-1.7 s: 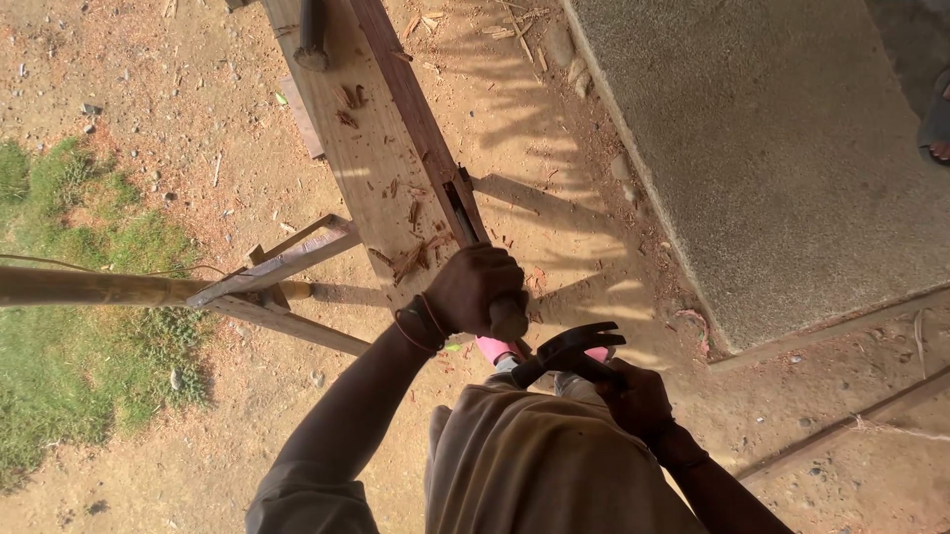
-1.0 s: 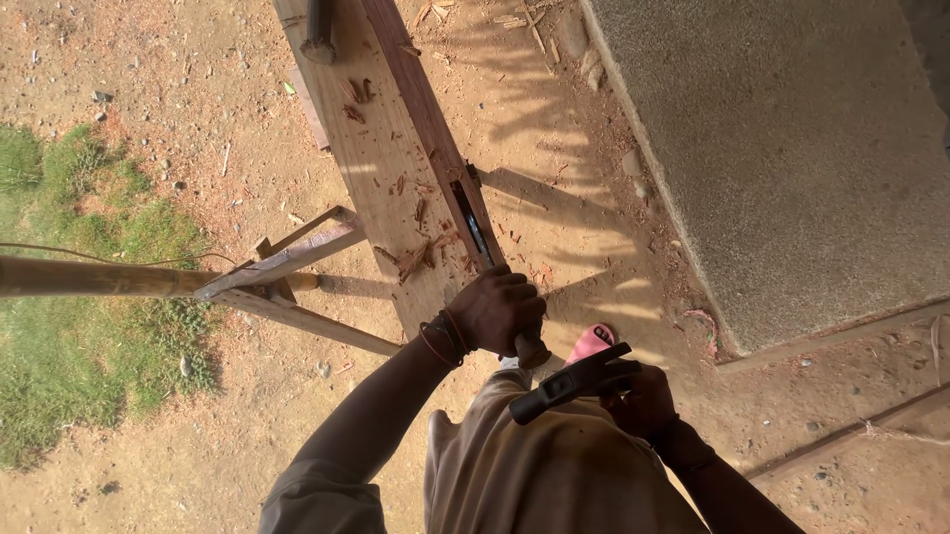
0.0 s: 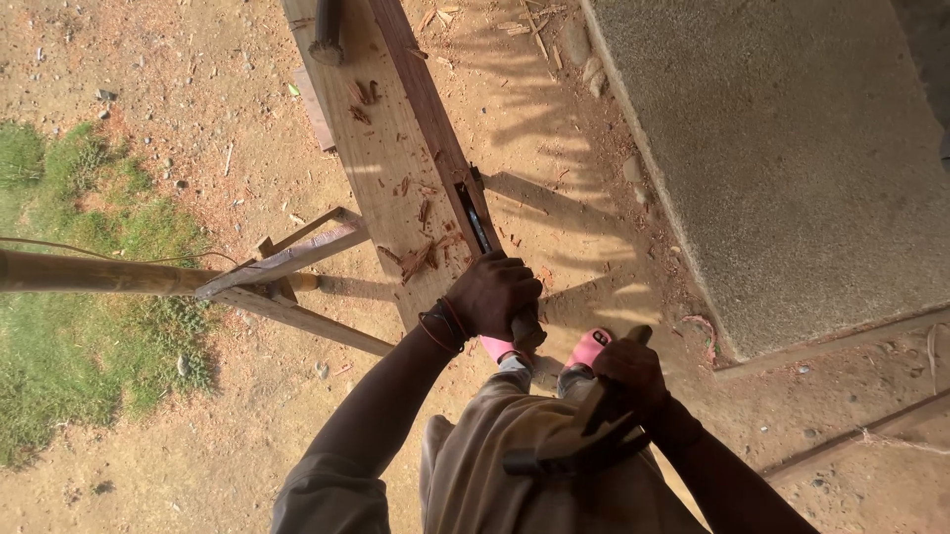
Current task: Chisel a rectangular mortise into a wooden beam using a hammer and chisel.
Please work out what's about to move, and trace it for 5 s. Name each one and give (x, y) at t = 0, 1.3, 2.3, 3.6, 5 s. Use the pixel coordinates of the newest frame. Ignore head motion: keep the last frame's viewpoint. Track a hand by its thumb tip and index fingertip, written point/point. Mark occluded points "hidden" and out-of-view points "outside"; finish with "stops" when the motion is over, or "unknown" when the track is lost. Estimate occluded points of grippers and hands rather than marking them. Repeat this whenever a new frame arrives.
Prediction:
black claw hammer: (601, 411) (623, 374) (612, 426) (671, 311) (545, 209)
wooden-handled chisel: (502, 282) (508, 294) (507, 294) (403, 176) hidden
left hand: (525, 319)/(519, 301) (527, 358)/(524, 322) (534, 352)/(521, 315) (456, 184)/(434, 164) (485, 182)/(494, 151)
right hand: (591, 383)/(598, 369) (626, 387)/(620, 376) (602, 386)/(604, 387) (663, 341)/(682, 329) (610, 273)/(603, 203)

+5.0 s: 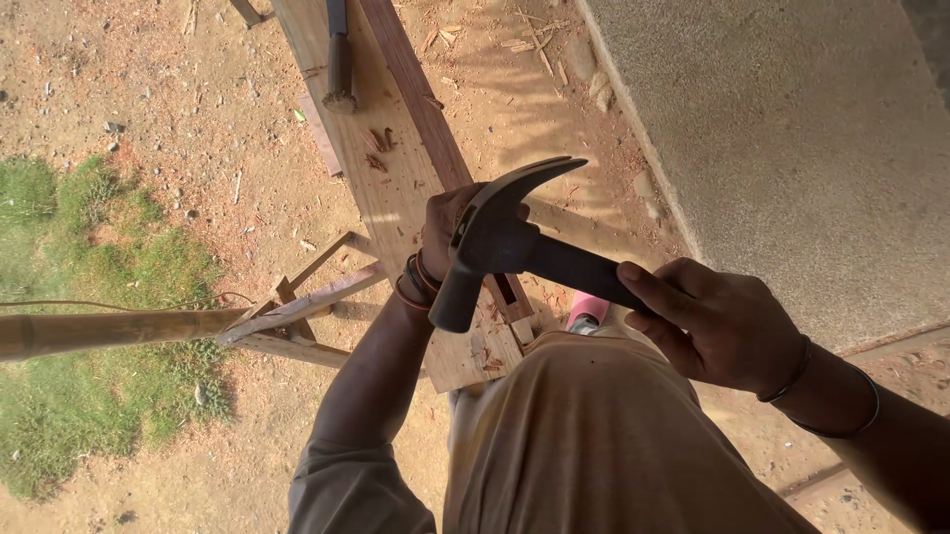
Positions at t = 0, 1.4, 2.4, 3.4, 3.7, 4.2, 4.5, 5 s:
black claw hammer: (564, 264) (580, 253) (648, 243) (673, 244) (653, 253) (529, 268) (538, 294) (572, 235)
wooden-handled chisel: hidden hidden (465, 265) (419, 181) (445, 230) stops
left hand: (500, 231)/(508, 197) (508, 211)/(498, 201) (494, 227)/(483, 246) (414, 176)/(437, 170) (461, 219)/(465, 208) (489, 223)/(479, 204) (482, 228)/(480, 210) (477, 224)/(467, 207)
right hand: (632, 326)/(625, 265) (635, 325)/(647, 278) (662, 307)/(672, 249) (683, 307)/(697, 250) (663, 317)/(678, 257) (592, 337)/(568, 277) (592, 364)/(597, 321) (612, 316)/(609, 247)

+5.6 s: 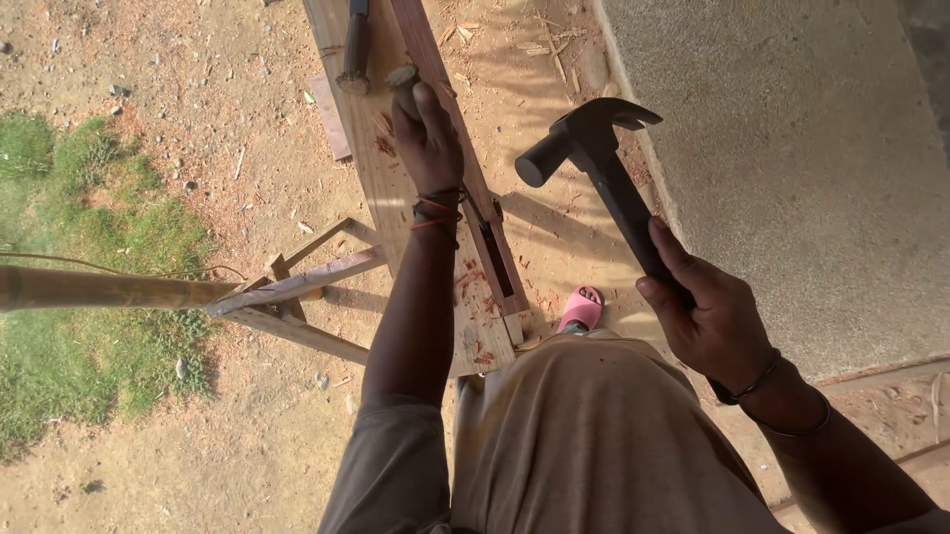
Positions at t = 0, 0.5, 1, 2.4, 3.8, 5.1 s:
black claw hammer: (629, 215) (662, 208) (625, 180) (592, 190) (635, 227) (661, 242)
wooden-handled chisel: (430, 141) (442, 143) (465, 199) (415, 195) (457, 157) (462, 196)
left hand: (418, 89)/(435, 101) (423, 92)/(444, 117) (481, 201)/(480, 179) (390, 190)/(412, 160) (465, 98)/(440, 97) (446, 148)/(456, 142)
right hand: (640, 286)/(656, 222) (669, 275)/(689, 212) (643, 264)/(658, 194) (623, 261)/(624, 193) (652, 282)/(655, 230) (672, 285)/(678, 234)

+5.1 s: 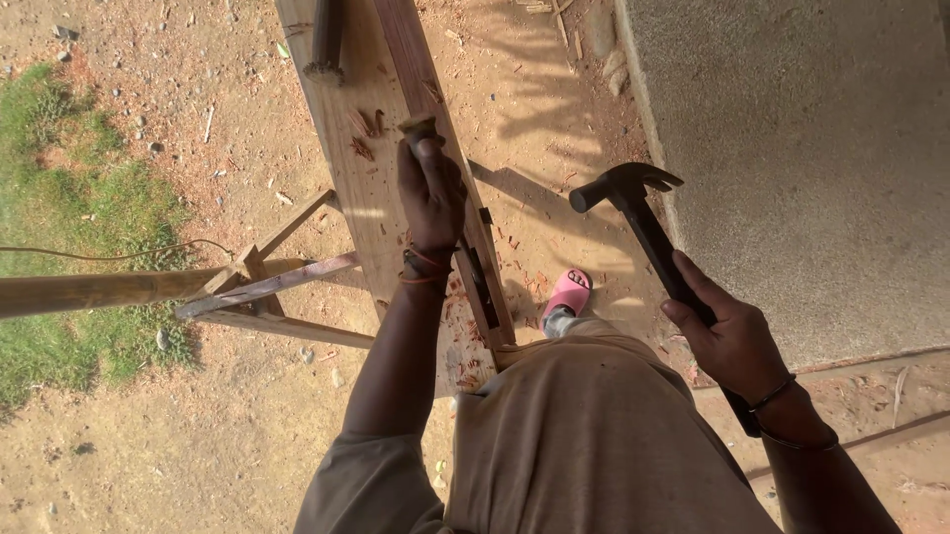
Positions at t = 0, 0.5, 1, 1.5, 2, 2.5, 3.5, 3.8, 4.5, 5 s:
black claw hammer: (661, 260) (645, 255) (654, 245) (648, 253) (655, 247) (646, 253) stops
wooden-handled chisel: (445, 200) (451, 169) (451, 201) (418, 205) (420, 182) (446, 180) (430, 181) (449, 209) (437, 182) (459, 218)
left hand: (427, 147)/(439, 133) (444, 105)/(443, 96) (436, 153)/(445, 158) (385, 147)/(413, 139) (409, 155)/(401, 139) (424, 121)/(427, 129) (411, 135)/(416, 135) (435, 164)/(438, 165) (419, 131)/(433, 125) (449, 166)/(451, 166)
right hand: (667, 308)/(679, 253) (652, 302)/(660, 248) (663, 293)/(671, 241) (660, 298)/(663, 246) (670, 293)/(673, 241) (663, 296)/(663, 243) stops

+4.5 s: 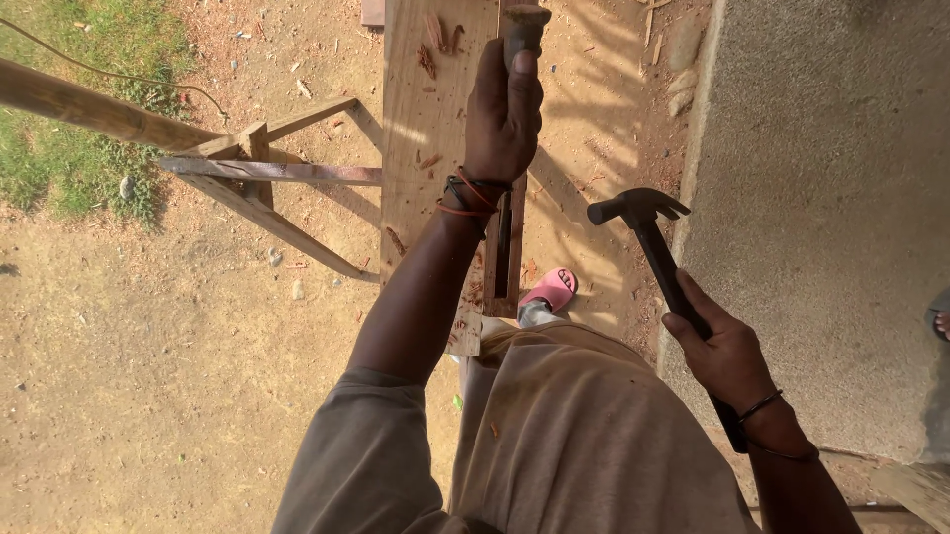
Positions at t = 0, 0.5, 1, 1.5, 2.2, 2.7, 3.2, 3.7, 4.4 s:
black claw hammer: (665, 276) (673, 274) (668, 273) (670, 266) (680, 351) (636, 361) (624, 325) (633, 376) (617, 337)
wooden-handled chisel: (514, 126) (513, 173) (516, 140) (507, 159) (384, 290) (378, 280) (371, 283) (371, 286) (376, 280)
left hand: (523, 61)/(534, 62) (529, 114)/(525, 116) (526, 80)/(536, 87) (507, 95)/(515, 109) (412, 269)/(425, 226) (402, 278)/(419, 231) (396, 281)/(415, 234) (393, 284)/(415, 239) (395, 276)/(417, 235)
right hand: (666, 319)/(681, 272) (672, 320)/(687, 273) (667, 316)/(681, 272) (669, 309)/(683, 263) (668, 360)/(682, 371) (621, 359)/(629, 373) (610, 335)/(620, 346) (618, 382)/(625, 393) (603, 347)/(607, 356)

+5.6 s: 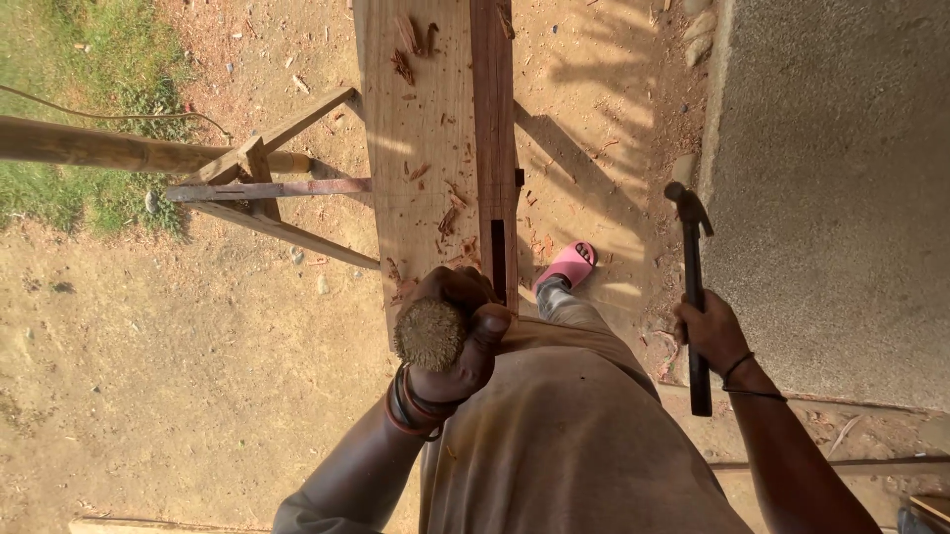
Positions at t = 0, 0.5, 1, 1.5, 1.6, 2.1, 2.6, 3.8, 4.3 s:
black claw hammer: (693, 282) (757, 210) (602, 278) (590, 333) (600, 299) (603, 287) (589, 322) (610, 255) (633, 217)
wooden-handled chisel: (442, 320) (451, 341) (459, 374) (449, 344) (450, 347) (452, 361) hidden hidden (443, 377)
left hand: (502, 306)/(483, 302) (512, 320)/(485, 315) (495, 322)/(475, 314) (503, 308)/(485, 315) (511, 304)/(501, 308) (506, 303)/(491, 310) (504, 302)/(487, 316) (485, 286)/(472, 268) (502, 335)/(479, 334)
right hand: (676, 306)/(680, 312) (722, 271)/(736, 266) (681, 287)/(699, 257) (655, 311)/(657, 281) (648, 303)/(658, 271) (659, 280)/(673, 257) (665, 284)/(668, 259) (658, 267)/(673, 241) (686, 255)/(704, 225)

